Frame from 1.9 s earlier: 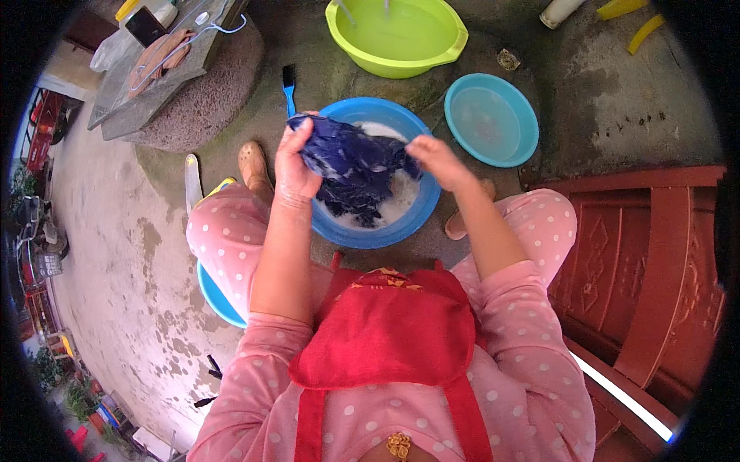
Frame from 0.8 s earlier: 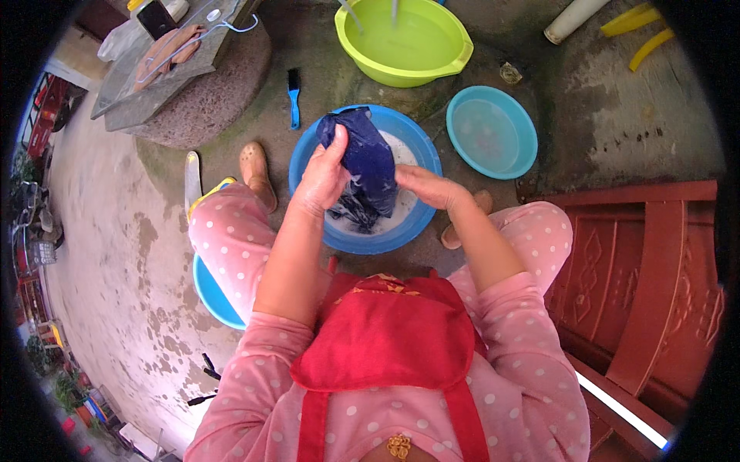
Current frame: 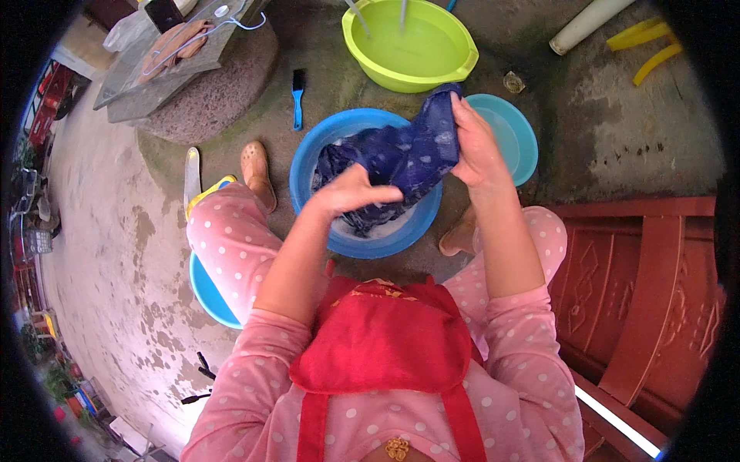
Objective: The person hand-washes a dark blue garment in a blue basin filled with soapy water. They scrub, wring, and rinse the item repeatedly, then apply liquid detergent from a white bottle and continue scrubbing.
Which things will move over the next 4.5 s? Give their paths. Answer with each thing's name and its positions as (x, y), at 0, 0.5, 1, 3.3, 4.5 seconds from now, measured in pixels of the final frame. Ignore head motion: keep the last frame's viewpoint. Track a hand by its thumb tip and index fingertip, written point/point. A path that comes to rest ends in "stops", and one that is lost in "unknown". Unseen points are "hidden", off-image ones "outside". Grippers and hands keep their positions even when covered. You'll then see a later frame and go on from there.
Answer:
dark blue garment: (399, 156) (372, 166) (363, 151) (381, 159) (382, 171)
left hand: (397, 188)/(395, 167) (348, 136)/(361, 141) (287, 105)/(314, 112) (325, 132)/(339, 135) (334, 140)/(384, 139)
right hand: (451, 97)/(434, 93) (412, 153)/(408, 133) (433, 131)/(424, 139) (476, 96)/(474, 101) (406, 133)/(404, 127)

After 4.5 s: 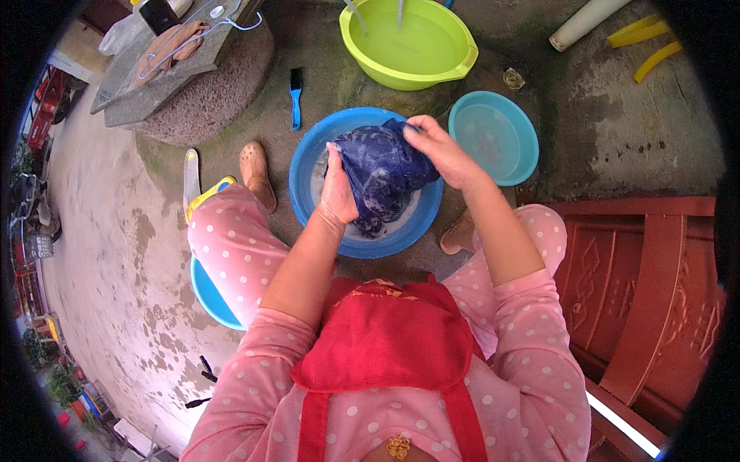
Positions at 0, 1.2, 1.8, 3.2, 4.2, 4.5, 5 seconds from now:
dark blue garment: (382, 171) (359, 163) (387, 151) (390, 178) (366, 169) (371, 177) (372, 184)
white detergent bottle: hidden hidden hidden (546, 200) (429, 159) (432, 163) (430, 166)
left hand: (333, 141)/(384, 139) (321, 131)/(364, 126) (309, 131)/(341, 123) (349, 141)/(378, 135) (371, 163)/(377, 152) (361, 155)/(382, 151) (370, 167)/(386, 165)
right hand: (406, 133)/(404, 126) (400, 189)/(396, 175) (507, 117)/(508, 117) (536, 223)/(543, 214) (442, 178)/(464, 157) (443, 181)/(466, 157) (440, 185)/(463, 160)

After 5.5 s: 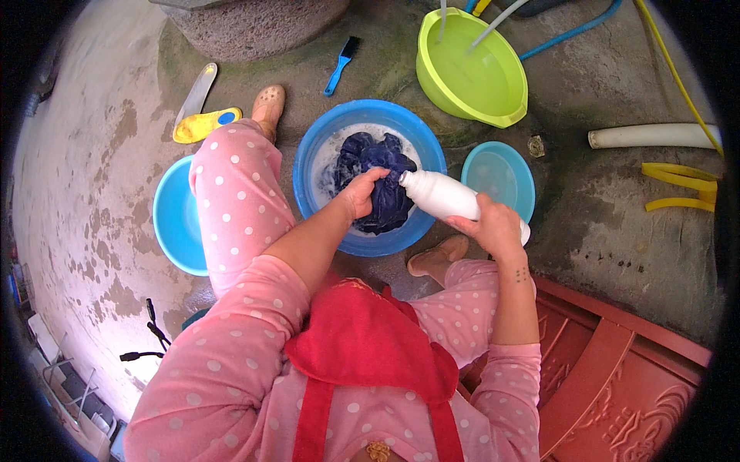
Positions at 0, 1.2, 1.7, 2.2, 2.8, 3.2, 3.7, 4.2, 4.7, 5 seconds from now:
dark blue garment: (380, 185) (382, 184) (383, 184) (382, 183) (382, 184) (382, 184) (384, 181) (385, 185) (386, 189) (395, 192)
white detergent bottle: (449, 199) (451, 205) (451, 207) (450, 208) (450, 210) (452, 207) (454, 203) (522, 233) (470, 295) hidden

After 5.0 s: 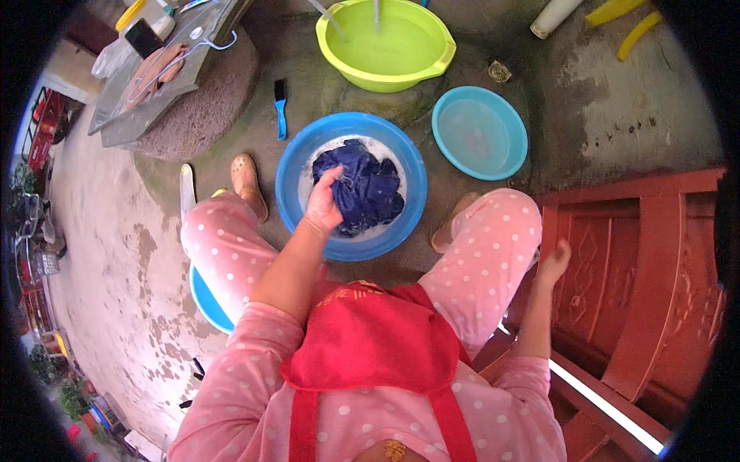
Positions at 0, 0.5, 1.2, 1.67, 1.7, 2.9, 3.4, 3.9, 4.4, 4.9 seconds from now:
dark blue garment: (362, 187) (367, 188) (343, 176) (352, 179) (349, 179) (361, 186) (346, 177) (346, 174) (336, 163) (341, 177)
left hand: (340, 167)/(358, 163) (364, 174)/(381, 174) (363, 167)/(377, 161) (339, 153)/(364, 155) (337, 150)/(362, 153) (345, 154)/(368, 158) (354, 183)/(369, 176) (328, 182)/(347, 175) (333, 160)/(370, 164) (350, 181)/(360, 174)
right hand: (552, 249)/(559, 242) (390, 138)/(351, 157) (373, 156)/(377, 152) (351, 180)/(350, 181) (345, 188)/(347, 178) (370, 166)/(382, 146) (365, 169)/(375, 172) (323, 200)/(330, 196) (355, 170)/(358, 159) (357, 159)/(362, 173)

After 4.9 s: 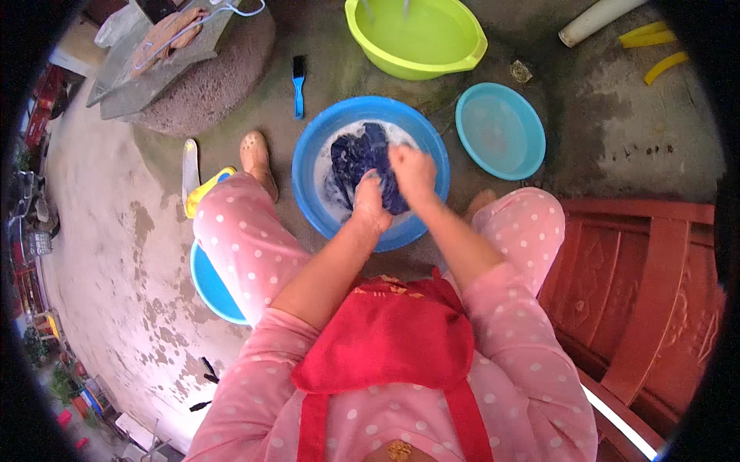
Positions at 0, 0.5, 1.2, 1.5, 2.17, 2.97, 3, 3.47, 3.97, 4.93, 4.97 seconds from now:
dark blue garment: (365, 165) (384, 164) (385, 165) (379, 162) (373, 165) (373, 157) (361, 156) (367, 158) (371, 168) (367, 167) (359, 160)
left hand: (374, 170)/(383, 163) (363, 141)/(389, 141) (358, 137)/(352, 129) (369, 157)/(389, 159) (379, 180)/(383, 172) (369, 167)/(387, 166) (370, 167)/(388, 164) (363, 173)/(380, 171) (362, 159)/(369, 153) (370, 167)/(393, 164) (365, 168)/(388, 164)
right hand: (386, 148)/(388, 162) (404, 141)/(398, 134) (418, 135)/(411, 124) (344, 212)/(355, 211) (402, 155)/(392, 160) (364, 177)/(371, 179) (372, 167)/(377, 170) (375, 173)/(380, 179) (394, 146)/(401, 141) (366, 179)/(373, 167) (365, 178)/(373, 166)

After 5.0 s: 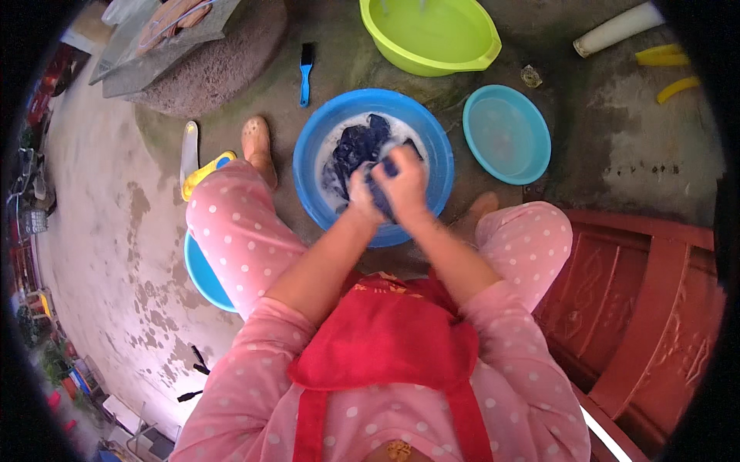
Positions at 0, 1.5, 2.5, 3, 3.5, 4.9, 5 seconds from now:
dark blue garment: (364, 154) (378, 159) (383, 151) (383, 139) (395, 132) (400, 126) (400, 127)
left hand: (369, 162)/(393, 159) (375, 160)/(396, 158) (398, 104)/(391, 95) (374, 103)/(378, 95) (345, 78)/(377, 88) (362, 110)/(366, 76) (356, 111)/(366, 78)
right hand: (369, 172)/(378, 160) (395, 157)/(400, 161) (434, 114)/(429, 101) (430, 120)/(441, 124) (447, 129)/(448, 93) (454, 120)/(459, 88) (450, 118)/(451, 90)

